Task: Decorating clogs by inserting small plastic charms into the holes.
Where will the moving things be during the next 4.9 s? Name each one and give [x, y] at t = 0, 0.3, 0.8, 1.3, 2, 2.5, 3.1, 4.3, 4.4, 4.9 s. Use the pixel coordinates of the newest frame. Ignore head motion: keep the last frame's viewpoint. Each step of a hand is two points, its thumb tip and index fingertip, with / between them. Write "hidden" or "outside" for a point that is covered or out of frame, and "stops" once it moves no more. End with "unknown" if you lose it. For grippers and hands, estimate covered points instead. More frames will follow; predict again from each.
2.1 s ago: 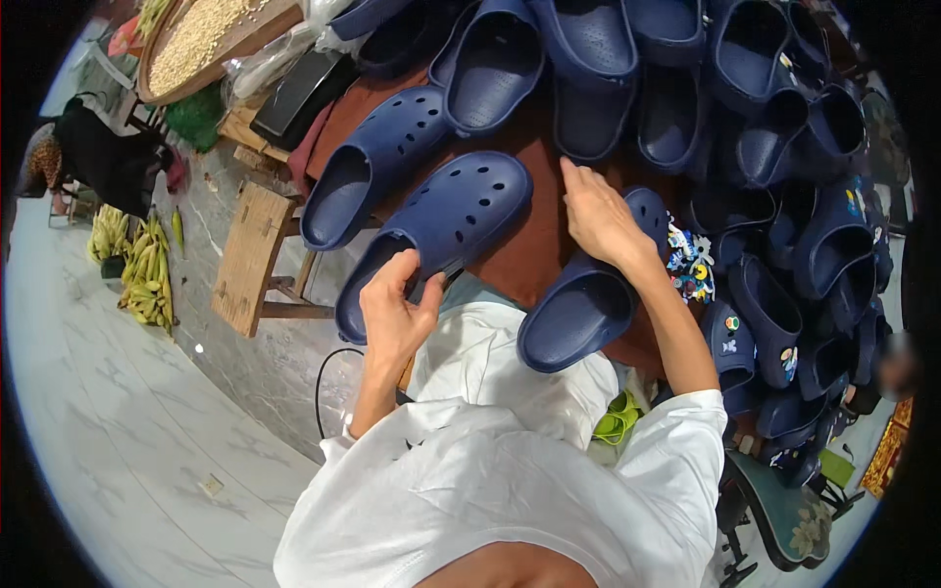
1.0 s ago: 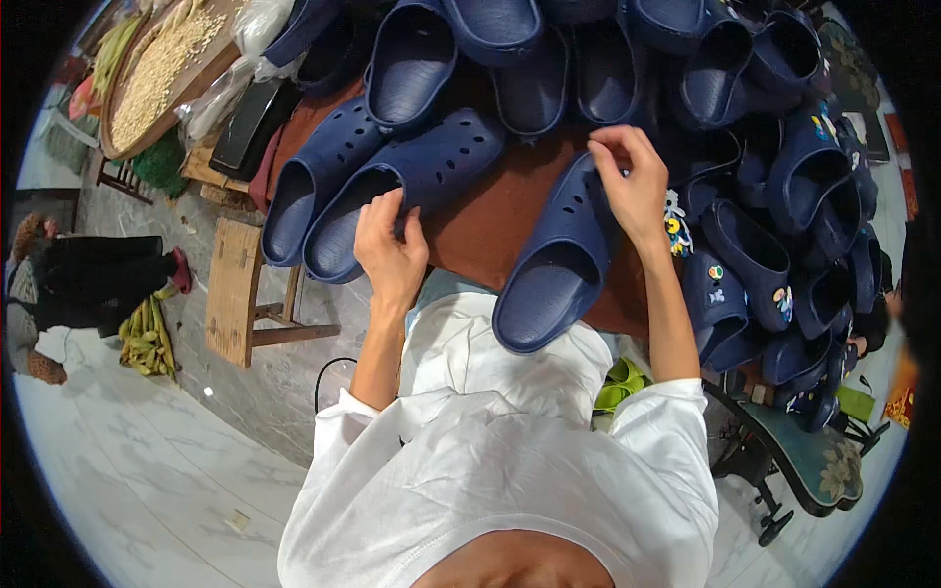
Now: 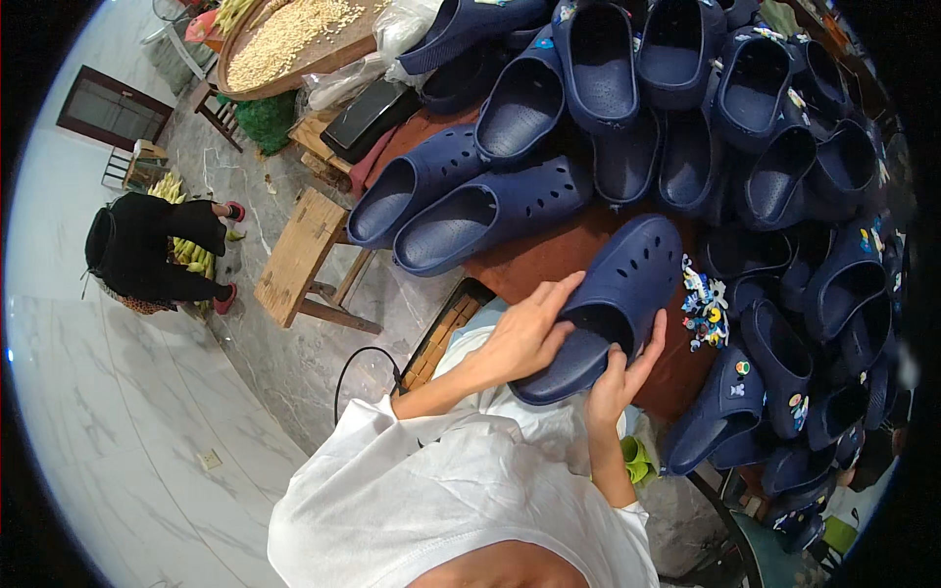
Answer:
plain navy clog: [606, 306] [523, 259] [419, 161] [418, 157] [429, 155] stops
navy clog with charms: hidden hidden outside outside outside outside outside outside outside [678, 266]
left hand: [564, 330]/[577, 271] [461, 276]/[467, 225] [379, 167]/[371, 136] [392, 148]/[380, 117] [734, 145]/[749, 99] [730, 163]/[747, 149] [731, 163]/[757, 137] [598, 5]/outside [609, 34]/[606, 18] [558, 343]/[570, 339]
right hand: [615, 348]/[660, 310] [556, 348]/[596, 290] [579, 336]/[586, 316] [587, 331]/[591, 313] [628, 338]/[633, 325] [635, 342]/[639, 330] [639, 321]/[643, 308] [641, 321]/[640, 313] [640, 322]/[639, 313] [734, 332]/[735, 306]

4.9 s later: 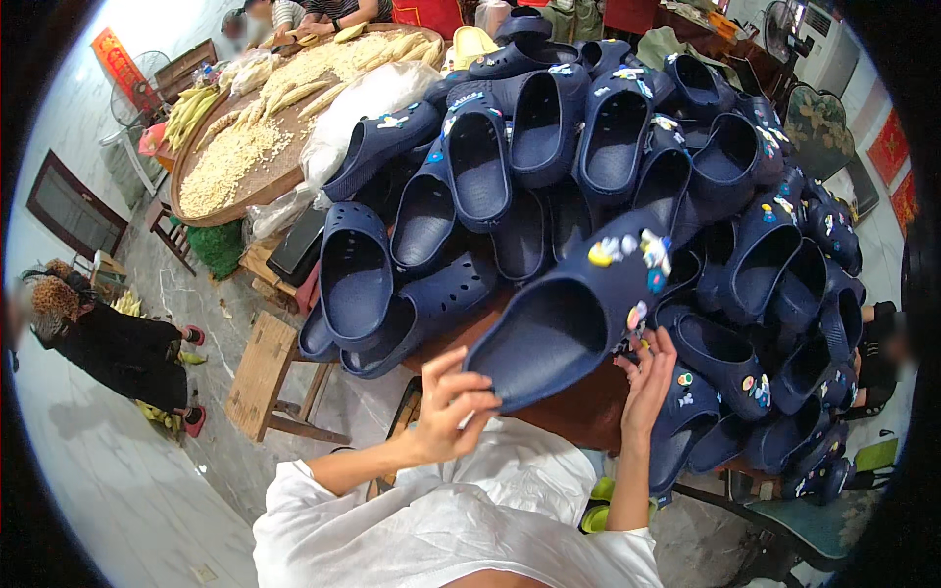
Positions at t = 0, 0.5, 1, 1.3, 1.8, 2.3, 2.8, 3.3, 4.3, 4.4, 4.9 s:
navy clog with charms: [573, 316] [519, 373] [527, 367] [530, 376] [534, 373] [531, 372] [538, 372] [532, 373] stops
left hand: [488, 410]/[494, 402] [476, 465]/[482, 456] [529, 359]/[533, 330] [556, 338]/[559, 302] [554, 334]/[556, 305] [559, 323]/[549, 306] [555, 315]/[553, 302] [556, 300]/[554, 295] [555, 334]/[534, 304] [554, 333]/[530, 304] [526, 315]/[529, 305]
right hand: [656, 352]/[655, 330] [562, 360]/[582, 335] [578, 351]/[584, 336] [570, 330]/[584, 306] [560, 316]/[572, 300] [567, 303]/[581, 308] [602, 308]/[610, 310] [576, 321]/[592, 321] [563, 347]/[587, 350] [566, 348]/[584, 348] [574, 354]/[580, 345]

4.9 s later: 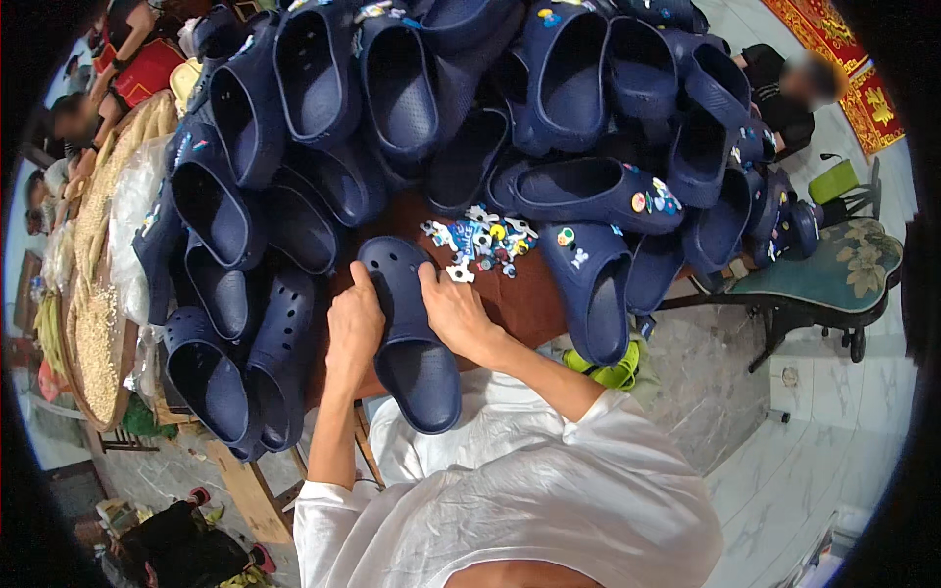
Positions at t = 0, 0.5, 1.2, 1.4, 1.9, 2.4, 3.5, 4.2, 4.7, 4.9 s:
navy clog with charms: [407, 332] [407, 334] [405, 329] [405, 329] [405, 329] [408, 323] [155, 247] stops
left hand: [365, 291]/[360, 280] [402, 259]/[399, 248] [445, 239]/[443, 234] [447, 271]/[453, 258] [445, 289]/[457, 263] [407, 348]/[362, 310] [122, 269]/[115, 265] [145, 261]/[118, 245] [436, 83]/[435, 33] [455, 66]/[449, 26]
right hand: [435, 290]/[434, 279] [415, 300]/[440, 282] [438, 291]/[445, 269] [445, 289]/[450, 266] [475, 260]/[471, 251] [474, 294]/[473, 274] [457, 330]/[450, 325] [448, 334]/[443, 328] [450, 320]/[444, 315] [448, 323]/[440, 318]

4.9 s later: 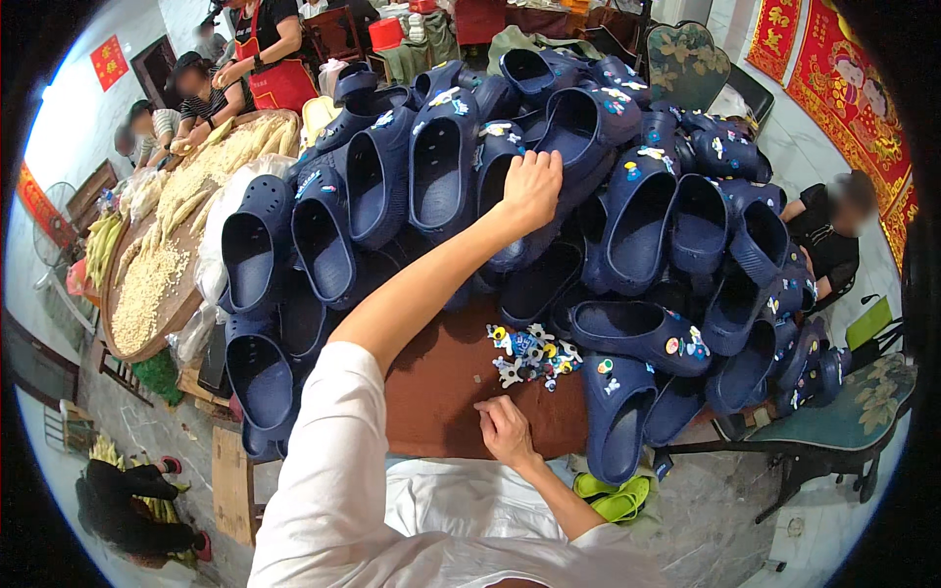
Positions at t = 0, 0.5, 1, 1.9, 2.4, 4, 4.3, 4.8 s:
navy strapped clog with charms: [584, 132] [592, 135] [545, 278] [443, 408] [442, 416] [460, 418] [461, 419] [454, 416]
left hand: [554, 198]/[556, 162] [564, 192]/[570, 171] [499, 407]/[503, 388] [448, 510]/[452, 501] [442, 385]/[429, 356] [453, 342]/[442, 337] [453, 349]/[438, 343] [437, 349]/[432, 339]
right hand: [486, 414]/[482, 407] [483, 418]/[478, 408] [522, 392]/[519, 384] [484, 373]/[489, 357] [477, 364]/[481, 343] [497, 356]/[502, 342] [493, 371]/[503, 350] [513, 368]/[511, 360]

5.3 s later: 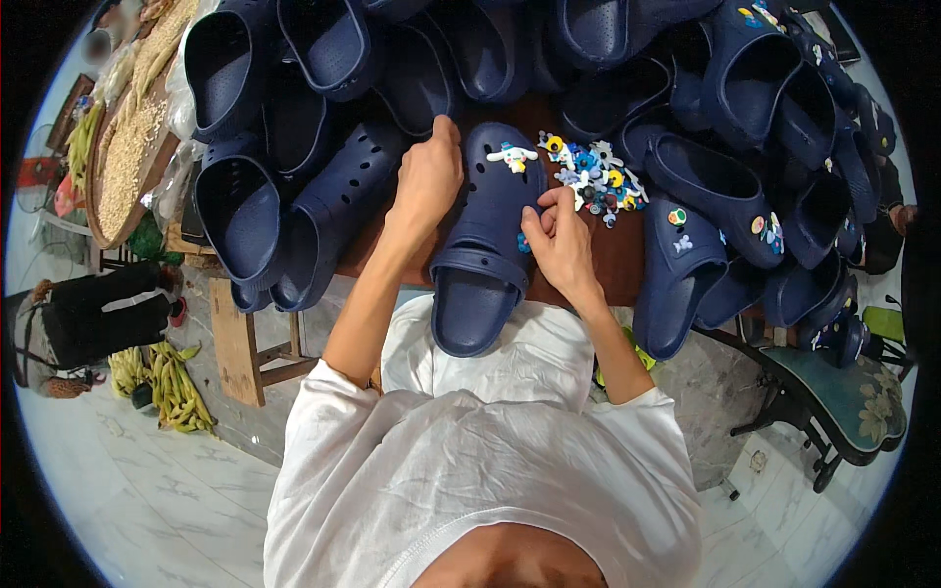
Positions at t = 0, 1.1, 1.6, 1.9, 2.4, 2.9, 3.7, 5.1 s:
white cartoon charm: [512, 156] [512, 156] [537, 153] [538, 151] hidden hidden hidden hidden
left hand: [453, 141]/[449, 133] [595, 144]/[576, 142] [527, 159]/[529, 137] [513, 163]/[524, 136] [512, 170]/[523, 141] [518, 156]/[531, 140] [528, 225]/[537, 219] [542, 229]/[534, 217]
right hand: [521, 214]/[544, 205] [500, 221]/[508, 221] [503, 212]/[505, 214] [514, 194]/[513, 208] [504, 214]/[517, 221] [517, 204]/[523, 209] [579, 188]/[577, 179] [685, 205]/[681, 190]

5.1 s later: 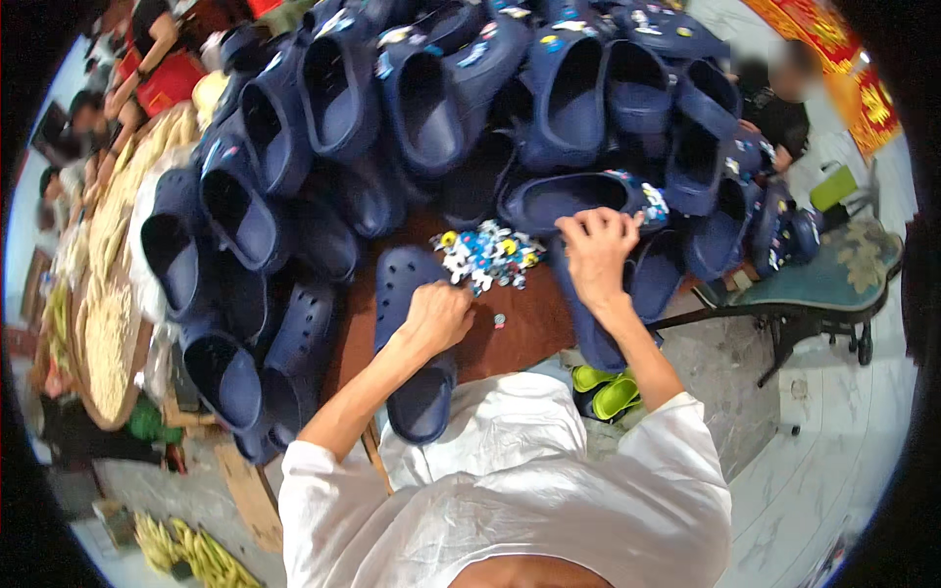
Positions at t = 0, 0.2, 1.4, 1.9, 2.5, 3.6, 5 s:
navy strapped clog with charms: [413, 341] [413, 341] [416, 340] [376, 383] [332, 383] [337, 331] [242, 377]
navy clog with colorful charms: [585, 201] [578, 205] [541, 273] [485, 307] [422, 328] stops
left hand: [470, 314]/[460, 307] [474, 313]/[465, 305] [419, 365]/[415, 314] [332, 406]/[326, 368] [295, 412]/[280, 371] [313, 354]/[290, 312] [199, 351]/[196, 311]
right hand: [574, 236]/[564, 225] [579, 247]/[566, 234] [541, 329]/[531, 328] [506, 367]/[497, 369] [466, 371]/[460, 370] [440, 337]/[428, 318] [442, 333]/[430, 313]

